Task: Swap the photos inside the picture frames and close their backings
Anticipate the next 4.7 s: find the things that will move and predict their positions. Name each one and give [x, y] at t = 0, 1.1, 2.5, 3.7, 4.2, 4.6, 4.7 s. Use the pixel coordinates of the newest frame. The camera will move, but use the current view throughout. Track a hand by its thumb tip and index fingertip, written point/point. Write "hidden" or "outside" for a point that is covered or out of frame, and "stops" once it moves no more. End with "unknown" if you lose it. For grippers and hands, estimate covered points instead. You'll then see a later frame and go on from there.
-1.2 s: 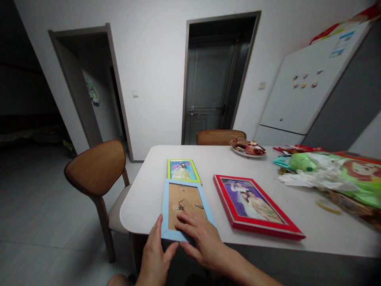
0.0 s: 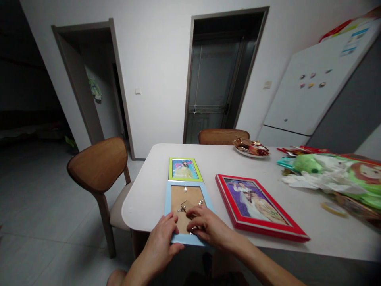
brown backing board with stand: [189, 209] [189, 212] [151, 209] [141, 208] stops
pink portrait photo with cream paper back: hidden hidden [192, 211] [165, 208] [167, 209] [166, 207] [167, 203]
left hand: [180, 248]/[183, 237] [179, 248]/[183, 231] [144, 212]/[142, 200] [150, 220]/[147, 212] [153, 225]/[153, 213] [171, 236]/[171, 212] [169, 230]/[171, 207]
right hand: [193, 230]/[189, 232] [188, 196]/[184, 193] [211, 208]/[210, 187] [210, 207]/[209, 195] [203, 209]/[199, 197] [181, 210]/[179, 192] [179, 205]/[179, 188]

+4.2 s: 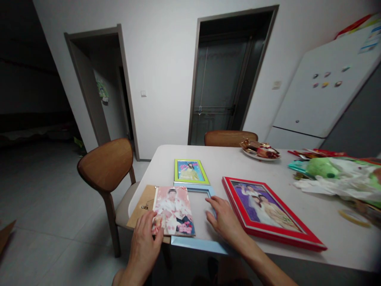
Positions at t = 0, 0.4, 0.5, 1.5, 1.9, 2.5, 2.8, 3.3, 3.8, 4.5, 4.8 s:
brown backing board with stand: [147, 210] [147, 210] [147, 210] [147, 210] [147, 210] [147, 210] [147, 210] [154, 207] [195, 211] stops
pink portrait photo with cream paper back: [173, 211] [172, 209] [173, 205] [202, 211] [201, 209] [198, 213] [198, 213] [200, 213] hidden hidden hidden
left hand: [159, 226]/[159, 214] [177, 238]/[177, 214] [175, 232]/[178, 209] [186, 231]/[184, 212] [189, 235]/[186, 217] [192, 238]/[190, 224] [175, 236]/[177, 217] [138, 228]/[142, 213] [185, 238]/[189, 219] [196, 248]/[195, 231] [196, 249]/[194, 236]
right hand: [209, 212]/[206, 199] [187, 211]/[185, 194] [186, 206]/[185, 189] [210, 202]/[208, 189] [207, 198]/[205, 189] [203, 204]/[204, 202] [200, 202]/[201, 198] [153, 232]/[154, 215] [211, 231]/[201, 219] [213, 215]/[207, 207] [213, 210]/[207, 207]

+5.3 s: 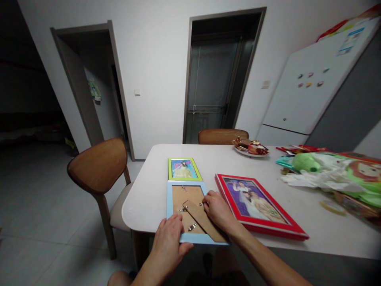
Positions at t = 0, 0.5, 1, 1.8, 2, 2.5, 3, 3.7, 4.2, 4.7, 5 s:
light blue picture frame: [190, 210] [191, 211] [190, 209] [190, 211] [190, 211] [190, 211] [191, 212] [192, 216] [205, 196] [257, 186] [260, 198]
pink portrait photo with cream paper back: hidden hidden hidden hidden hidden hidden hidden hidden [205, 188] [255, 185] [258, 196]
left hand: [188, 245]/[187, 228] [189, 248]/[187, 230] [188, 248]/[186, 224] [188, 248]/[185, 223] [187, 248]/[185, 227] [188, 247]/[185, 223] [189, 250]/[186, 227] [194, 258]/[191, 233] [204, 223]/[203, 218] [241, 204]/[227, 182] [244, 217]/[236, 198]
right hand: [206, 201]/[203, 206] [206, 204]/[204, 207] [189, 209]/[187, 212] unknown

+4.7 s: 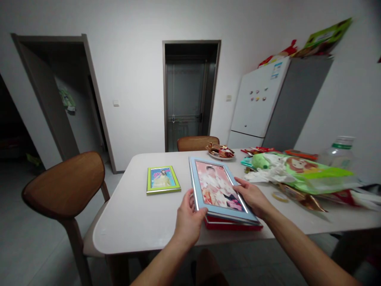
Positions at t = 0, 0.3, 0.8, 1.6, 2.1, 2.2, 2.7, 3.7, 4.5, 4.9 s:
light blue picture frame: [219, 189] [225, 199] [223, 201] stops
brown backing board with stand: hidden hidden hidden hidden [140, 203] [137, 204] [147, 217] [152, 218] [155, 218] [156, 218]
pink portrait photo with cream paper back: [218, 188] [224, 197] stops
lime green picture frame: [163, 180] [163, 180] [163, 180] [166, 217] [149, 204] [145, 205] [156, 217] [161, 219] stops
brown backing board with stand: hidden hidden hidden hidden [140, 203] [137, 204] [147, 217] [152, 218] [155, 218] [156, 218]
blue photo of woman in yellow dress: [163, 179] [163, 179] [163, 179] [166, 214] hidden hidden hidden hidden hidden hidden
left hand: [206, 207]/[195, 188] [213, 220]/[207, 201] [170, 217]/[168, 205] [174, 253]/[176, 232] [148, 219]/[131, 201] [142, 221]/[124, 203] [142, 246]/[135, 227] [152, 257]/[152, 246] [152, 256]/[152, 233] [153, 258]/[154, 239]
right hand: [231, 187]/[232, 178] [238, 194]/[236, 188] [171, 196]/[168, 188] [186, 225]/[180, 217] [159, 226]/[158, 206] [156, 229]/[154, 209] [166, 234]/[160, 226] [150, 213]/[149, 212] [175, 205]/[174, 209] [177, 208]/[174, 211]

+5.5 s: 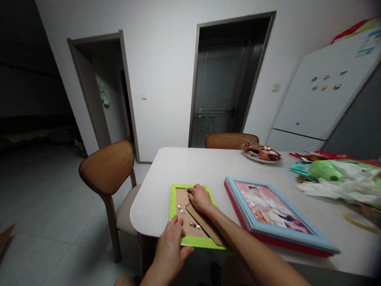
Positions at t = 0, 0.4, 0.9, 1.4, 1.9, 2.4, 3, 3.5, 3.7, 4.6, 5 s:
brown backing board with stand: [194, 213] [193, 218] [197, 211] [173, 204] [154, 207] [152, 210] stops
brown backing board with stand: [194, 213] [193, 218] [197, 211] [173, 204] [154, 207] [152, 210] stops
blue photo of woman in yellow dress: hidden hidden hidden [197, 209] [197, 209] [195, 202] [167, 207] [171, 210] [172, 210] [192, 205] [201, 211]
left hand: [186, 249]/[187, 230] [187, 248]/[186, 224] [187, 244]/[186, 220] [159, 206]/[156, 199] [140, 210]/[139, 203] [209, 231]/[207, 210] [152, 219]/[149, 206] [152, 225]/[154, 216] [159, 226]/[160, 214] [179, 209]/[173, 197] [187, 230]/[186, 212]
right hand: [189, 193]/[189, 195] [191, 195]/[188, 190] [199, 214]/[196, 206] [204, 204]/[202, 196] [218, 211]/[216, 194] [211, 206]/[214, 187] [218, 213]/[217, 200] [214, 213]/[210, 202] [196, 210]/[194, 198] [208, 206]/[200, 191] [214, 203]/[205, 194]

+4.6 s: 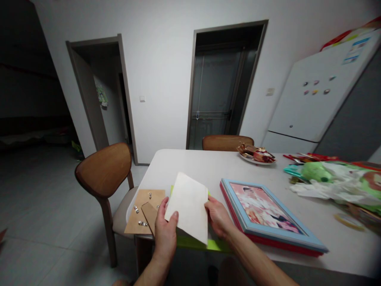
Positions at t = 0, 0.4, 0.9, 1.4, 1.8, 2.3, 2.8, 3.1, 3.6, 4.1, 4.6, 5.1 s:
brown backing board with stand: [148, 211] [148, 211] [148, 211] [148, 211] [148, 210] [169, 207] [191, 209] [189, 210] [189, 211] [190, 213] stops
lime green picture frame: [196, 218] [196, 218] [196, 218] [196, 218] [196, 218] [196, 218] [189, 209] [190, 212] stops
brown backing board with stand: [148, 211] [148, 211] [148, 211] [148, 211] [148, 210] [169, 207] [191, 209] [189, 210] [189, 211] [190, 213] stops
blue photo of woman in yellow dress: [189, 207] [197, 212] [195, 210] [191, 212] [193, 212] [193, 212] hidden hidden hidden hidden hidden hidden
left hand: [176, 210]/[169, 198] [183, 231]/[183, 213] [183, 233]/[183, 215] [177, 237]/[179, 218] [135, 235]/[136, 219] [162, 231]/[162, 216] [185, 237]/[187, 229] [181, 247]/[184, 231] [180, 245]/[183, 226] stops
right hand: [203, 207]/[196, 193] [210, 205]/[201, 195] [205, 202]/[198, 197] [202, 203]/[202, 198] [156, 231]/[158, 219] [188, 225]/[180, 214] [205, 225]/[197, 215] [203, 228]/[197, 220] [205, 210]/[201, 206] [206, 211]/[206, 218] [191, 236]/[187, 232] [193, 236]/[186, 228]

